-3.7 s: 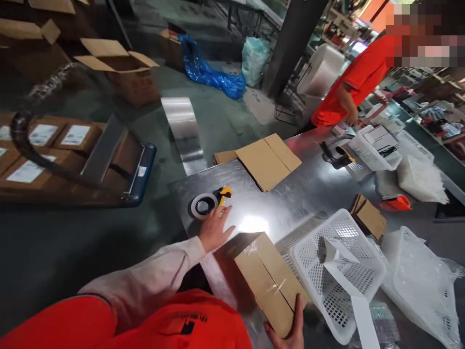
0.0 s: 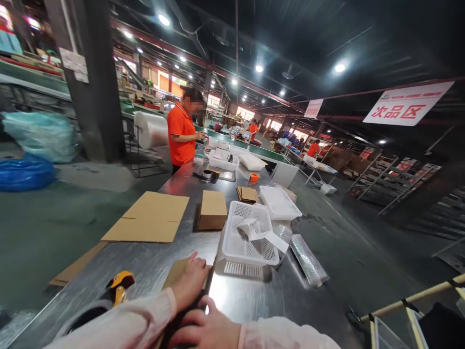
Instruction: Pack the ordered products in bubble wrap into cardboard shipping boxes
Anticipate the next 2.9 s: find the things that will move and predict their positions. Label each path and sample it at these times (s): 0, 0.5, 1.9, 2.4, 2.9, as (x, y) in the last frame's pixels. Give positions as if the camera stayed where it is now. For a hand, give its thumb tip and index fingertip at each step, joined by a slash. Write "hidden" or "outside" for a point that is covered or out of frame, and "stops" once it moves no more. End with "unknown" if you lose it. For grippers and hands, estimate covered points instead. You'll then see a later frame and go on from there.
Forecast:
brown cardboard shipping box: (185, 289) (171, 309) (141, 335) (144, 326) (185, 283)
yellow tape dispenser with tape roll: (102, 302) (102, 302) hidden hidden (175, 277)
right hand: outside outside/(129, 315) outside outside (189, 252)/(186, 270)

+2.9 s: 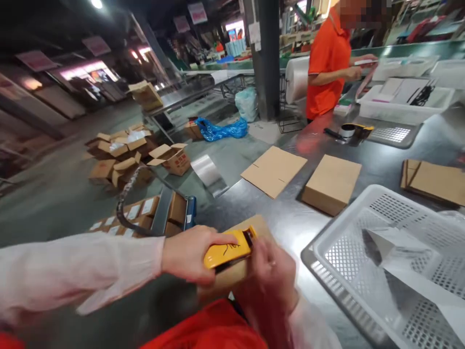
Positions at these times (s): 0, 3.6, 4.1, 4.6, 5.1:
folding cardboard carton: (274, 171) hidden (288, 206) (265, 228) (253, 237)
yellow tape dispenser with tape roll: (228, 250) hidden (191, 197) (161, 198) (167, 198)

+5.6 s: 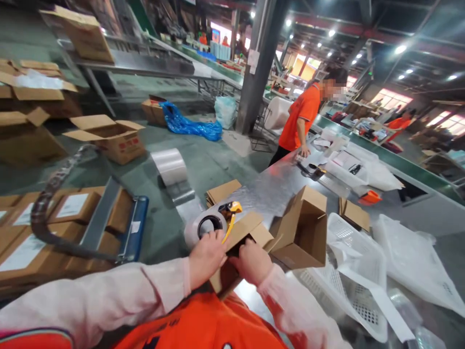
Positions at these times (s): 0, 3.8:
folding cardboard carton: (241, 252) (224, 306)
yellow tape dispenser with tape roll: (212, 225) (178, 260)
left hand: (224, 250)/(228, 236) (184, 275)/(197, 266)
right hand: (226, 261)/(236, 251) (301, 303)/(273, 294)

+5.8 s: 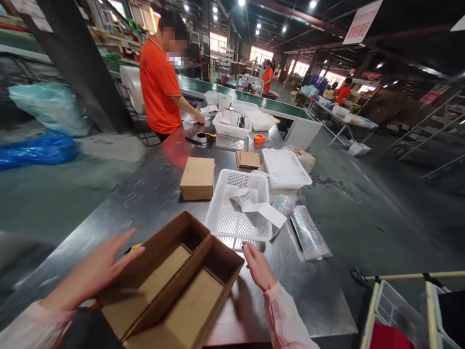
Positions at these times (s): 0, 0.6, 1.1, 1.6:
long bubble wrap sleeve: (310, 233) (308, 227) (318, 237) (339, 258)
long bubble wrap sleeve: (282, 208) (282, 208) (302, 212) (334, 217)
right hand: (244, 245)/(240, 244) (301, 234)/(314, 219) unknown

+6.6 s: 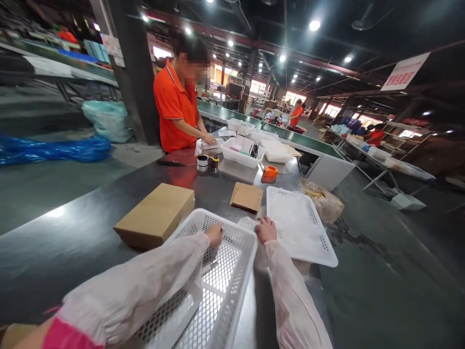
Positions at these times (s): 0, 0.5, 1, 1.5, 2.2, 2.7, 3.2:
small bubble wrap pouch: (251, 226) outside outside outside outside hidden hidden
small black part: hidden (233, 264) outside hidden hidden hidden hidden
right hand: (259, 222)/(255, 222) (291, 345)/(295, 346) outside outside outside unknown

